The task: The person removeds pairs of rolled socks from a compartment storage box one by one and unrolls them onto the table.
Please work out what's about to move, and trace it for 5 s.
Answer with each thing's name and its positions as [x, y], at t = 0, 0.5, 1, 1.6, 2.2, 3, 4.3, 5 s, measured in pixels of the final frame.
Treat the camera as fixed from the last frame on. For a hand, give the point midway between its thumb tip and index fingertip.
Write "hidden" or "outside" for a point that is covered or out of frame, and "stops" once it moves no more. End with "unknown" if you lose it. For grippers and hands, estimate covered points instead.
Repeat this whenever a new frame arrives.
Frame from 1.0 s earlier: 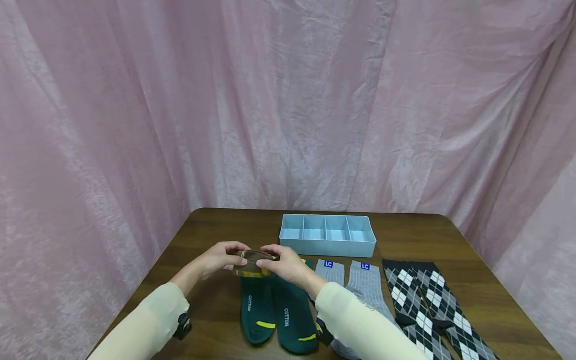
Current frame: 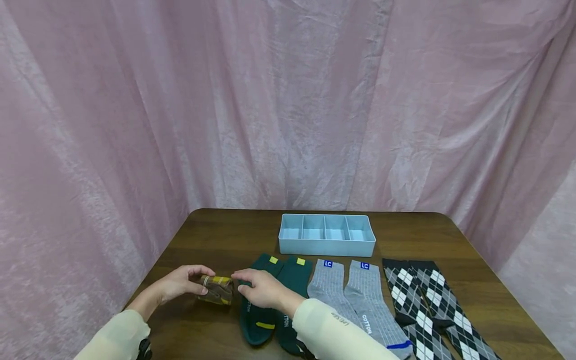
yellow plaid sock: [217, 290] [217, 294] [215, 302] [216, 303] [216, 304] [218, 300] [220, 295] [219, 294]
yellow plaid sock: [217, 290] [217, 294] [215, 302] [216, 303] [216, 304] [218, 300] [220, 295] [219, 294]
left hand: [211, 282] [210, 288] [209, 278] [201, 299] [205, 309] [207, 310] [207, 311] [206, 295]
right hand: [232, 281] [226, 295] [226, 296] [224, 294] [224, 296] [226, 290] [226, 288] [216, 310]

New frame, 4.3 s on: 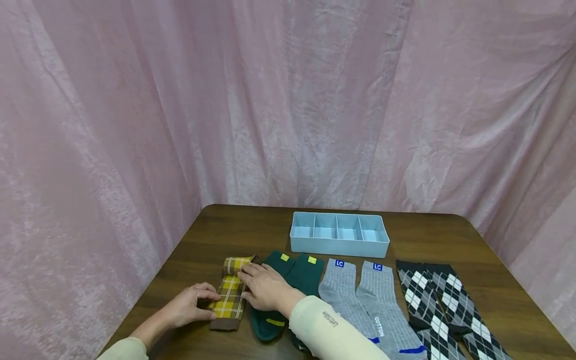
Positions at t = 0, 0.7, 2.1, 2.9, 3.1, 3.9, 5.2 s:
yellow plaid sock: [231, 291] [231, 290] [234, 284] [236, 279] stops
yellow plaid sock: [231, 291] [231, 290] [234, 284] [236, 279] stops
left hand: [219, 306] [217, 290] [236, 250] [237, 247] [237, 244] [238, 246] [243, 246]
right hand: [238, 284] [228, 305] [229, 314] stops

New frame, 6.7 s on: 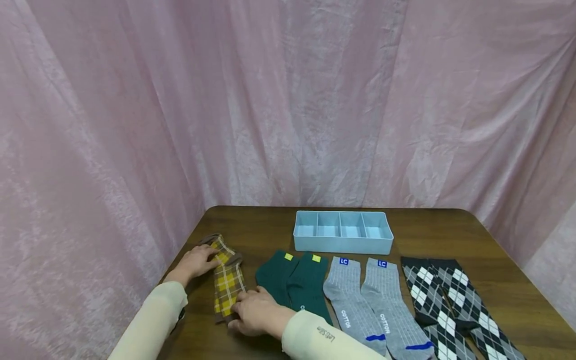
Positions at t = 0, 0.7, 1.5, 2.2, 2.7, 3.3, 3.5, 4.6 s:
yellow plaid sock: [228, 276] [225, 276] [223, 277] [219, 275] [209, 284] [201, 284] [203, 285] [219, 282]
yellow plaid sock: [228, 276] [225, 276] [223, 276] [219, 275] [209, 284] [202, 284] [203, 284] [220, 282]
left hand: [219, 256] [203, 264] [198, 267] [190, 275] unknown
right hand: [229, 318] [237, 305] [233, 310] [237, 302] [238, 306] [237, 296] [239, 290] unknown

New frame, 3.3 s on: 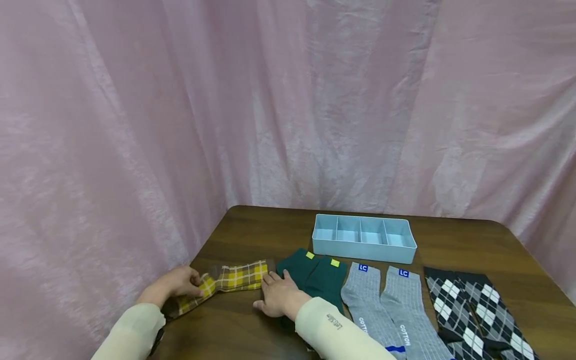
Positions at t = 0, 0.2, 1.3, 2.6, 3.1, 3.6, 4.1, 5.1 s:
yellow plaid sock: [221, 280] [223, 281] [238, 279] [256, 281] [257, 278] stops
yellow plaid sock: [221, 280] [223, 280] [236, 280] [256, 283] hidden hidden hidden [261, 277]
left hand: [199, 290] [203, 287] [237, 278] [259, 263] [257, 245] [261, 250] stops

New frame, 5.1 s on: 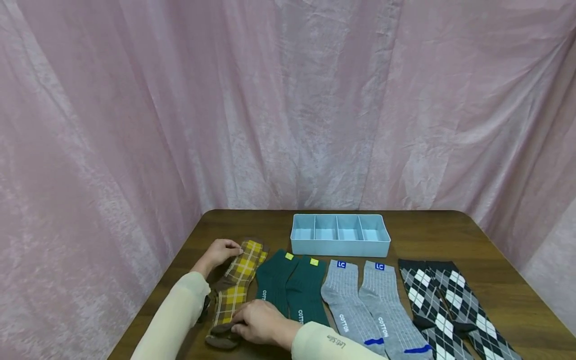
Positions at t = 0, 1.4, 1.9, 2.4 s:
yellow plaid sock: [236, 282] [206, 285] [205, 286] [203, 290]
left hand: [240, 250] [216, 245] [212, 249] [217, 260]
right hand: [229, 328] [196, 331] [193, 337] [193, 351]

